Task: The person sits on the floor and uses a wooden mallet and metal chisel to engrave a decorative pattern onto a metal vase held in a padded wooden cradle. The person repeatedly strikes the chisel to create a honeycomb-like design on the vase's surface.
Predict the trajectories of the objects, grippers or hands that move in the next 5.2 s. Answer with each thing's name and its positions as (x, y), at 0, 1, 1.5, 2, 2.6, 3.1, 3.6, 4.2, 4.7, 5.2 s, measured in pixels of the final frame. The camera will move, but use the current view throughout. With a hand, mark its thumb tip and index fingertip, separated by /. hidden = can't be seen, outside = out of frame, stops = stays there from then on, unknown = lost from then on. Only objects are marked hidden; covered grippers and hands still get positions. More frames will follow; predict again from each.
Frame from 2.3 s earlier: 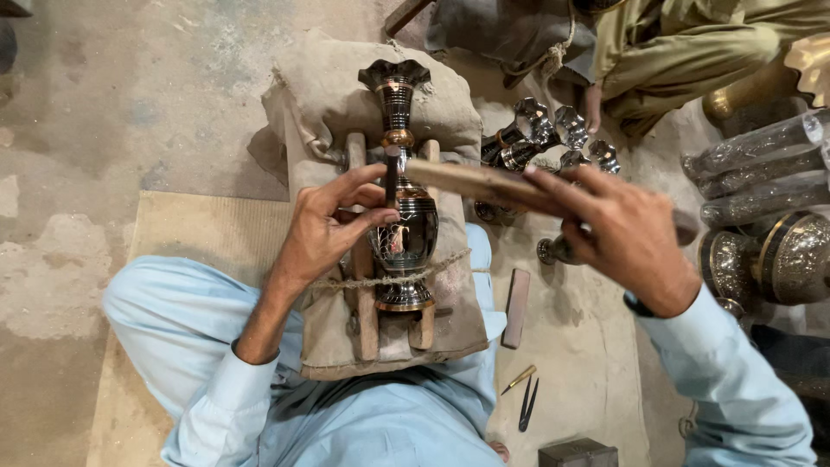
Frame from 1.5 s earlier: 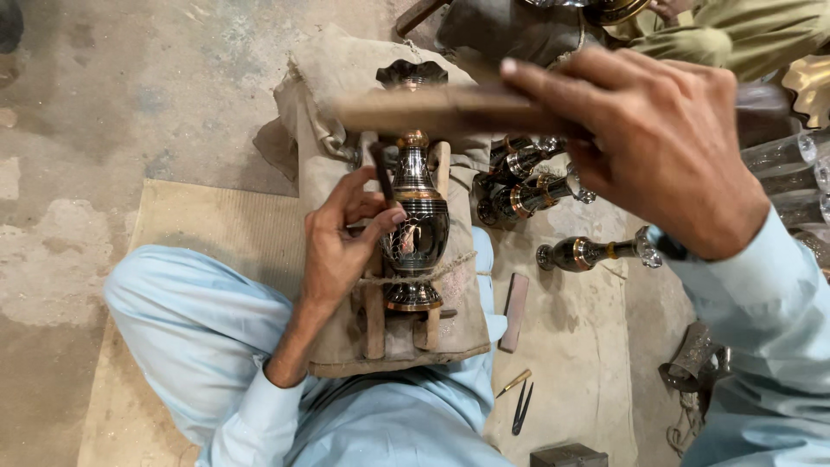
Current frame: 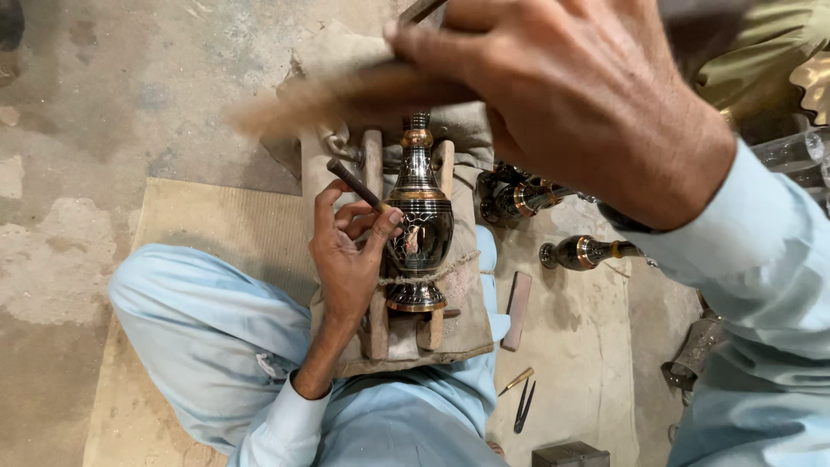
wooden mallet stick: (480, 71) (572, 92) (593, 266) (519, 212) (498, 217) (526, 214) (560, 149) (561, 123) (522, 207) (535, 248)
dark metal chisel: (361, 189) (369, 187) (364, 167) (468, 192) (481, 215) (476, 204) (415, 180) (414, 185) (480, 211) (483, 196)
left hand: (392, 214)/(356, 180) (394, 217)/(362, 179) (388, 209)/(349, 147) (456, 222)/(468, 180) (451, 234)/(488, 202) (452, 230)/(481, 192) (421, 216)/(413, 171) (419, 214)/(411, 167) (450, 235)/(480, 203) (460, 223)/(487, 180)
right hand: (468, 45)/(402, 27) (529, 89)/(483, 64) (511, 289)/(539, 275) (505, 272)/(521, 238) (502, 265)/(528, 224) (535, 251)/(567, 211) (575, 193)/(604, 147) (592, 177)/(614, 128) (542, 252)/(569, 205) (460, 286)/(472, 276)

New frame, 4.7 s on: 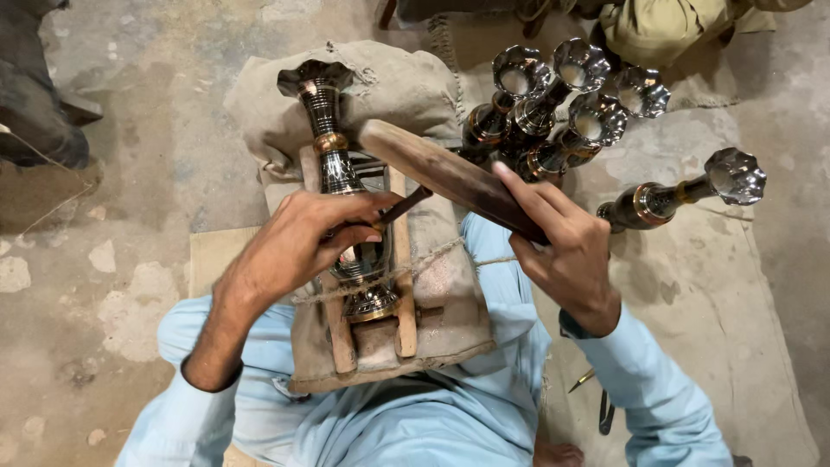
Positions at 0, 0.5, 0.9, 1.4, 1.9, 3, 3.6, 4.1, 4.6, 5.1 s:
wooden mallet stick: (464, 184) (543, 216) (518, 189) (496, 219) (514, 174) (350, 98) (384, 120) (407, 110) (284, 89) (341, 97)
dark metal chisel: (403, 206) (400, 190) (416, 205) (421, 218) (413, 200) (322, 185) (324, 200) (320, 188) (306, 196) (311, 185)
left hand: (377, 240)/(398, 198) (383, 225)/(399, 172) (382, 234)/(414, 190) (384, 236)/(415, 206) (379, 226)/(402, 186) (353, 212)/(312, 179) (349, 216)/(310, 189) (352, 212)/(312, 182) (344, 208)/(298, 187) (347, 208)/(305, 182)
right hand: (517, 224)/(514, 162) (461, 280)/(471, 267) (490, 271)/(507, 245) (491, 268)/(512, 248) (499, 242)/(519, 217) (452, 114)/(363, 63) (424, 99)/(342, 76) (454, 93)/(368, 60) (421, 93)/(324, 25) (427, 81)/(339, 38)

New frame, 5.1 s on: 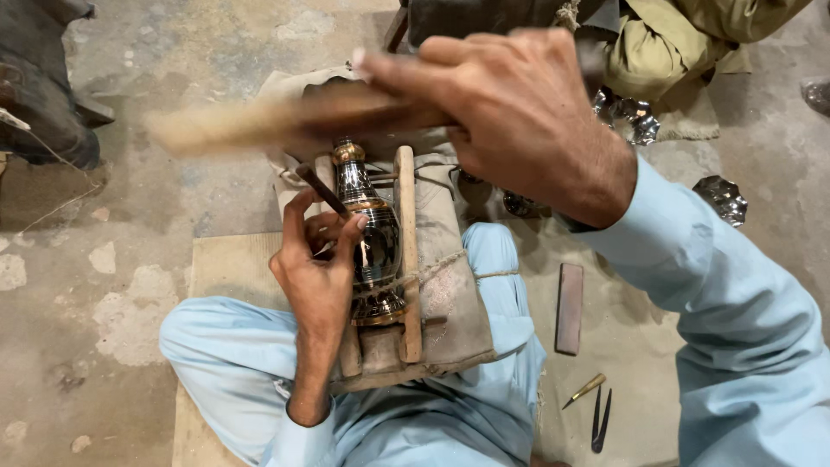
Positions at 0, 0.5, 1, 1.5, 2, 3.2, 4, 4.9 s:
wooden mallet stick: (370, 112) (402, 123) (425, 126) (464, 150) (528, 181) (484, 178) (466, 136) (394, 140)
dark metal chisel: (326, 193) (348, 191) (360, 188) (401, 192) (418, 210) (395, 205) (378, 201) (323, 217)
left hand: (358, 217)/(319, 190) (367, 219)/(339, 187) (370, 223)/(350, 179) (386, 231)/(396, 182) (389, 242)/(410, 197) (379, 239)/(390, 189) (372, 234)/(373, 188) (358, 236)/(319, 213)
right hand: (450, 102)/(374, 58) (494, 142)/(438, 73) (512, 150)/(462, 86) (511, 198)/(503, 135) (521, 243)/(528, 210) (525, 223)/(526, 165) (503, 198)/(491, 136) (448, 128)/(387, 89)

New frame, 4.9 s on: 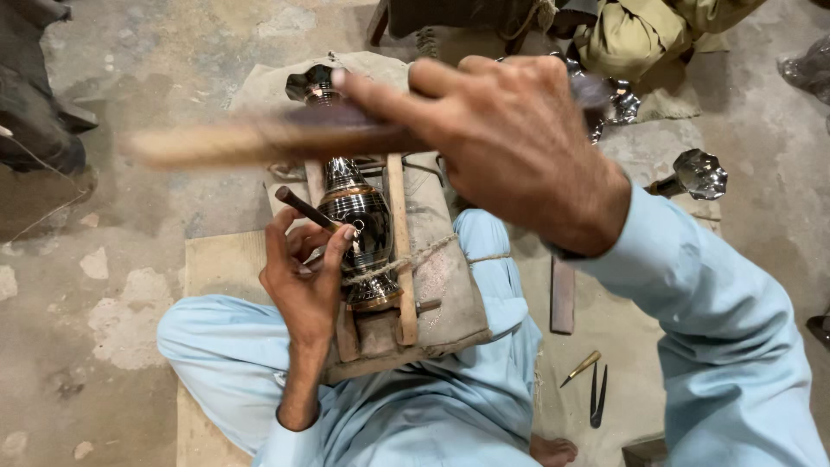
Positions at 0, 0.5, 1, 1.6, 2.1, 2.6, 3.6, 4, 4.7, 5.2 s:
wooden mallet stick: (370, 127) (440, 143) (420, 128) (400, 134) (420, 157) (497, 199) (554, 310) (509, 291) (476, 327) (488, 261)
dark metal chisel: (309, 211) (321, 201) (319, 204) (327, 201) (374, 197) (414, 221) (406, 225) (421, 258) (424, 272) (420, 235)
left hand: (345, 229)/(304, 207) (348, 222)/(310, 193) (346, 222)/(307, 197) (350, 224)/(315, 192) (361, 229)/(364, 187) (382, 245)/(407, 206) (375, 253)/(404, 216) (368, 254)/(416, 248) (375, 256)/(429, 251) (376, 251)/(415, 225)
right hand: (422, 113)/(359, 76) (467, 144)/(426, 113) (449, 119)/(384, 76) (460, 136)/(414, 98) (484, 183)/(477, 153) (497, 247)/(505, 219) (492, 321)/(503, 323) (472, 354)/(496, 330) (464, 359)/(484, 342) (494, 321)/(518, 288)

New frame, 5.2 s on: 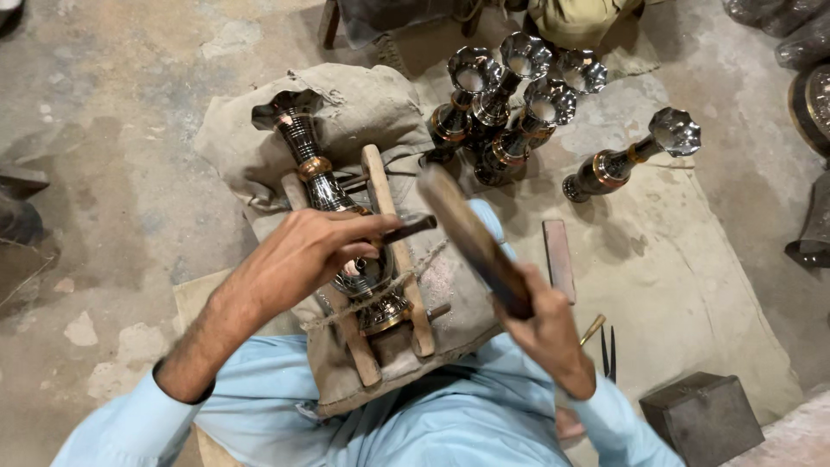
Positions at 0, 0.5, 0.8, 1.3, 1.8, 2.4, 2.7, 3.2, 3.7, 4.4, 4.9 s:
wooden mallet stick: (477, 244) (452, 179) (399, 107) (374, 117) (376, 143) (422, 172) (458, 172) (491, 185) (540, 222) (517, 255) (521, 266)
dark metal chisel: (406, 231) (361, 210) (341, 204) (337, 205) (306, 225) (375, 199) (385, 206) (403, 219) (419, 246) (409, 221) (428, 245)
left hand: (363, 255)/(399, 221) (348, 242)/(351, 191) (355, 233)/(331, 192) (352, 237)/(328, 200) (342, 241)/(302, 222) (367, 241)/(365, 189) (369, 245)/(374, 195) (378, 253)/(395, 205) (368, 260)/(413, 230) (386, 248)/(410, 206) (384, 250)/(422, 235)
right hand: (493, 302)/(511, 266) (522, 203)/(496, 148) (488, 154)/(458, 66) (461, 144)/(393, 95) (417, 137)/(322, 104) (477, 198)/(460, 155) (499, 221)/(495, 180) (517, 233)/(510, 194) (511, 254)/(525, 230) (503, 310)/(511, 278) (487, 332)/(520, 289)

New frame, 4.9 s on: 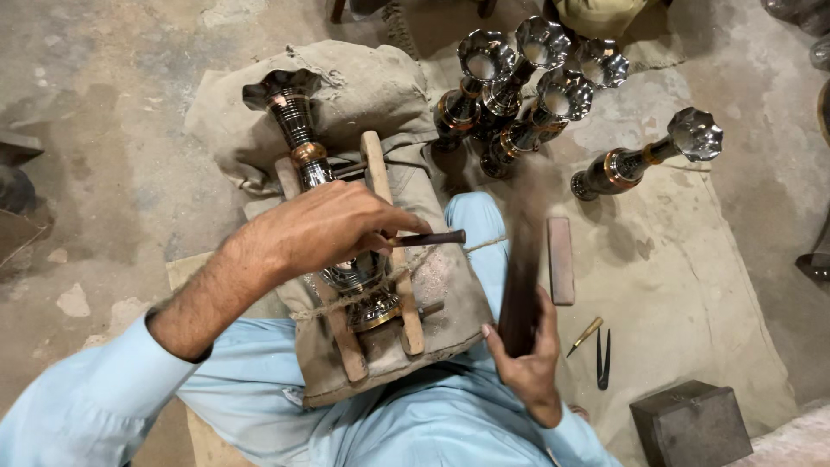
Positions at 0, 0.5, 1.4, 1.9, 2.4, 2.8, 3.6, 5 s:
wooden mallet stick: (524, 262) (493, 274) (452, 167) (400, 146) (354, 89) (375, 79) (500, 135) (412, 108)
dark metal chisel: (428, 239) (427, 245) (394, 188) (330, 183) (330, 182) (341, 178) (394, 196) (285, 176)
left hand: (383, 241)/(422, 227) (394, 250)/(423, 228) (369, 225)/(382, 179) (347, 212)/(321, 174) (349, 213)/(321, 178) (346, 219)/(330, 174) (369, 236)/(380, 189) (321, 197)/(272, 166)
right hand: (484, 327)/(521, 285) (469, 328)/(496, 301) (505, 236)/(502, 179) (473, 180)/(446, 131) (481, 141)/(419, 82) (472, 159)/(439, 87) (499, 231)/(497, 168) (450, 202)/(451, 131)

